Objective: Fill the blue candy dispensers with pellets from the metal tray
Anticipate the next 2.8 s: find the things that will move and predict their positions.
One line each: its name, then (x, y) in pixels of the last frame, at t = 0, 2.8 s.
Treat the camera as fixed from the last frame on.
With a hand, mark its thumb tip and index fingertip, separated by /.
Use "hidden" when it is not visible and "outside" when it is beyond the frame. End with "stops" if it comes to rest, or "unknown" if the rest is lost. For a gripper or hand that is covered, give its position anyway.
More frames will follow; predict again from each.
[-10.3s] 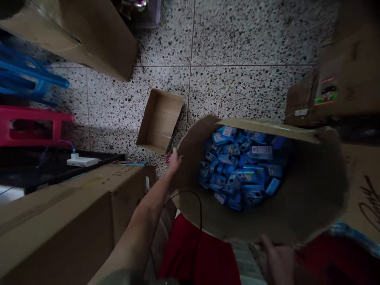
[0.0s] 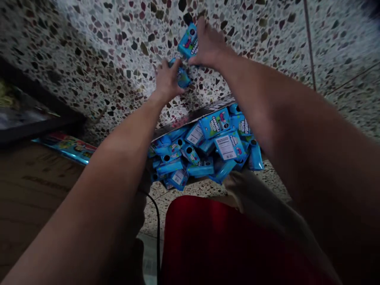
left hand: (182, 78)/(173, 64) outside

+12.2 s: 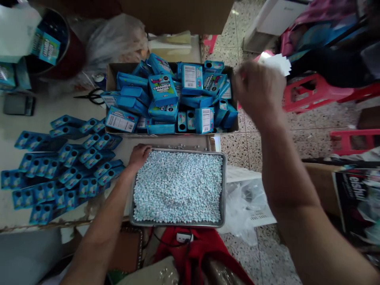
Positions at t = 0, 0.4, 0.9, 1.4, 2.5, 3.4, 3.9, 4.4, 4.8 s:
metal tray of pellets: (178, 187) (181, 190) stops
left hand: (151, 150)/(152, 148) (151, 154)/(151, 155) (159, 154)/(153, 144) (168, 155)/(167, 144) (173, 152)/(176, 145) (177, 157)/(172, 160) (169, 153)/(170, 150) (169, 148)/(170, 143) (171, 148)/(173, 148)
right hand: (236, 69)/(236, 80) (222, 157)/(219, 154) (207, 150)/(207, 144) (200, 148)/(196, 144) (176, 150)/(176, 144) (188, 155)/(190, 158) (182, 150)/(180, 149) (174, 148)/(173, 144) (175, 146)/(174, 145)

